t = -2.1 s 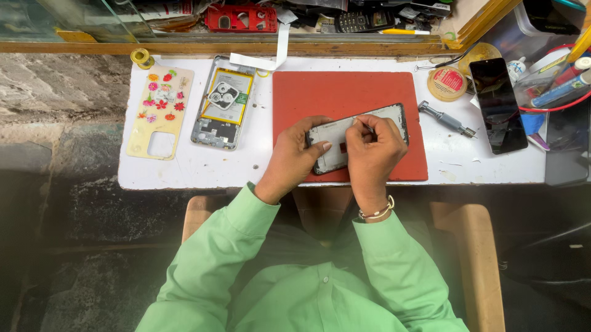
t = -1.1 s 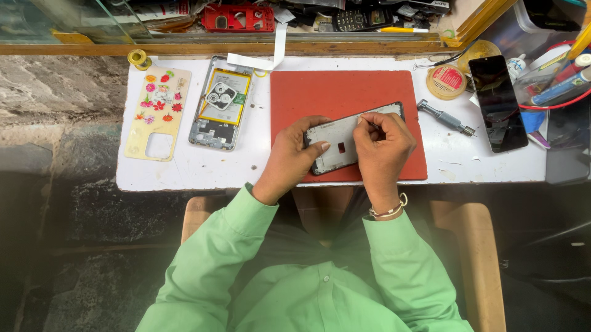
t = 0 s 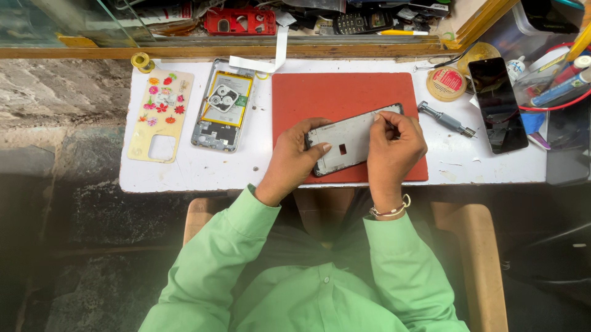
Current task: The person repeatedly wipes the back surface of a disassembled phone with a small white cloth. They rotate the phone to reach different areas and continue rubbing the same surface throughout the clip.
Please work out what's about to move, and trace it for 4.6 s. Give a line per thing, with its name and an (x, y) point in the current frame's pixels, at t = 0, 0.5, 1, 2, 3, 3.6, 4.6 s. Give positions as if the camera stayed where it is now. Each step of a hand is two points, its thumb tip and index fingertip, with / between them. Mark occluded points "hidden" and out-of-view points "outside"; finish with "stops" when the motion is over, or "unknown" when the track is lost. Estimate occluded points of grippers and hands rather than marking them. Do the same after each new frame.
small thin metal blade: (377, 113) (379, 112) (391, 109) (375, 114) (367, 118) hidden (365, 117)
right hand: (379, 117)/(381, 116) (382, 116)/(383, 117) (394, 113)/(394, 113) (377, 118)/(378, 116) (366, 120)/(368, 120) (357, 125)/(359, 124) (367, 121)/(367, 123)

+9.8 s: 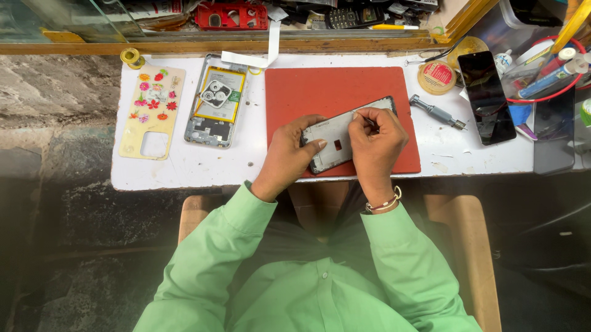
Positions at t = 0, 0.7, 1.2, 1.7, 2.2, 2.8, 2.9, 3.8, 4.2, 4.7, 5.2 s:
silver phone frame with black edges: (345, 134) (344, 134) (346, 133) (345, 133) (344, 133) (346, 134) (347, 134) (379, 116) (353, 134) (353, 134) (379, 124)
right hand: (357, 114)/(359, 117) (356, 114)/(357, 115) (359, 114)/(360, 114) (359, 113)/(361, 115) (356, 115)/(356, 116) (360, 113)/(360, 113) (361, 113)/(361, 114) (334, 123)/(333, 122) (390, 90)/(389, 89) (395, 87)/(394, 83) (320, 124)/(318, 123)

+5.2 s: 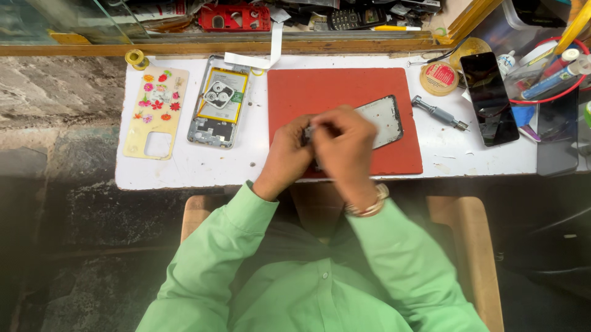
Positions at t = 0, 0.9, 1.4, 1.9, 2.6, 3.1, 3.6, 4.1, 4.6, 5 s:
silver phone frame with black edges: (381, 124) (353, 134) (359, 142) (423, 279) (362, 110) (351, 111) (346, 103) (346, 60) (346, 59) (340, 58)
small thin metal blade: hidden (396, 91) (437, 123) (428, 122) hidden hidden hidden (333, 65) (326, 71) hidden
left hand: (321, 135)/(326, 124) (326, 142)/(326, 120) (316, 145)/(322, 124) (310, 271)/(326, 224) (363, 160)/(350, 136) (319, 38)/(366, 46) (311, 43)/(355, 37) (316, 46)/(362, 37) (310, 43)/(362, 36) (295, 43)/(365, 39)
right hand: (322, 125)/(320, 123) (402, 84)/(404, 82) (443, 124)/(453, 121) (435, 123)/(444, 120) (384, 99)/(382, 92) (386, 94)/(388, 87) (356, 93)/(360, 85) (337, 70)/(339, 68) (328, 77)/(330, 70) (331, 77)/(328, 71)

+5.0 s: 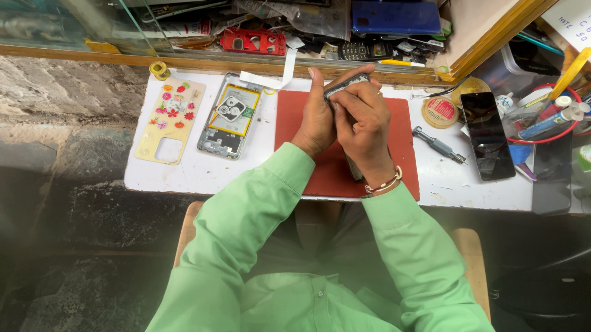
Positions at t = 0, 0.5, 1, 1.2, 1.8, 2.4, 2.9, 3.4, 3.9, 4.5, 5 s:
silver phone frame with black edges: (347, 85) (349, 85) (349, 84) (347, 84) (354, 148) (350, 151) (354, 144) (358, 130) (375, 128) (361, 126) (359, 126)
small thin metal blade: hidden hidden hidden hidden hidden (334, 96) (358, 96) (382, 96) (384, 94) hidden hidden
left hand: (306, 68)/(372, 70) (308, 67)/(372, 70) (309, 67)/(373, 69) (310, 66)/(374, 70) (313, 69)/(365, 79) (311, 67)/(376, 72) (313, 69)/(372, 76) (307, 68)/(366, 80) (350, 87)/(349, 82) (346, 93)/(337, 95) (347, 93)/(336, 94)
right hand: (337, 101)/(334, 96) (338, 99)/(339, 94) (338, 98)/(339, 95) (338, 97)/(339, 94) (340, 97)/(338, 92) (342, 98)/(340, 93) (344, 101)/(340, 97) (371, 98)/(375, 95) (386, 95)/(392, 94) (369, 105)/(371, 101) (367, 105)/(370, 101)

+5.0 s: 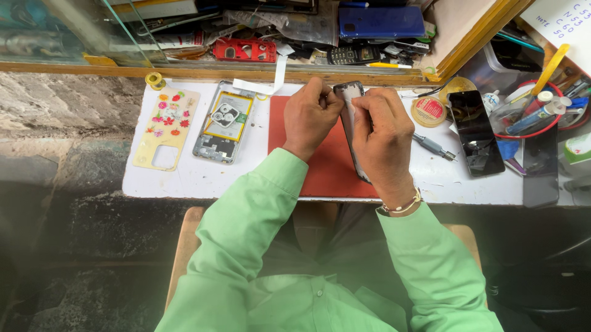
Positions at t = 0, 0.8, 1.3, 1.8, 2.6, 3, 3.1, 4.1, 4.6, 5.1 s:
silver phone frame with black edges: (351, 127) (365, 128) (346, 131) (338, 129) (333, 127) stops
small thin metal blade: hidden (370, 99) (348, 95) (344, 88) hidden hidden hidden hidden hidden hidden
left hand: (338, 96)/(327, 98) (315, 88)/(317, 95) (308, 68)/(347, 76) (295, 72)/(344, 82) (296, 73)/(345, 83) (297, 75)/(343, 83) stops
right hand: (356, 107)/(358, 103) (372, 100)/(380, 96) (351, 101)/(355, 95) (348, 90)/(350, 89) (344, 91)/(345, 90) (347, 88)/(347, 85) stops

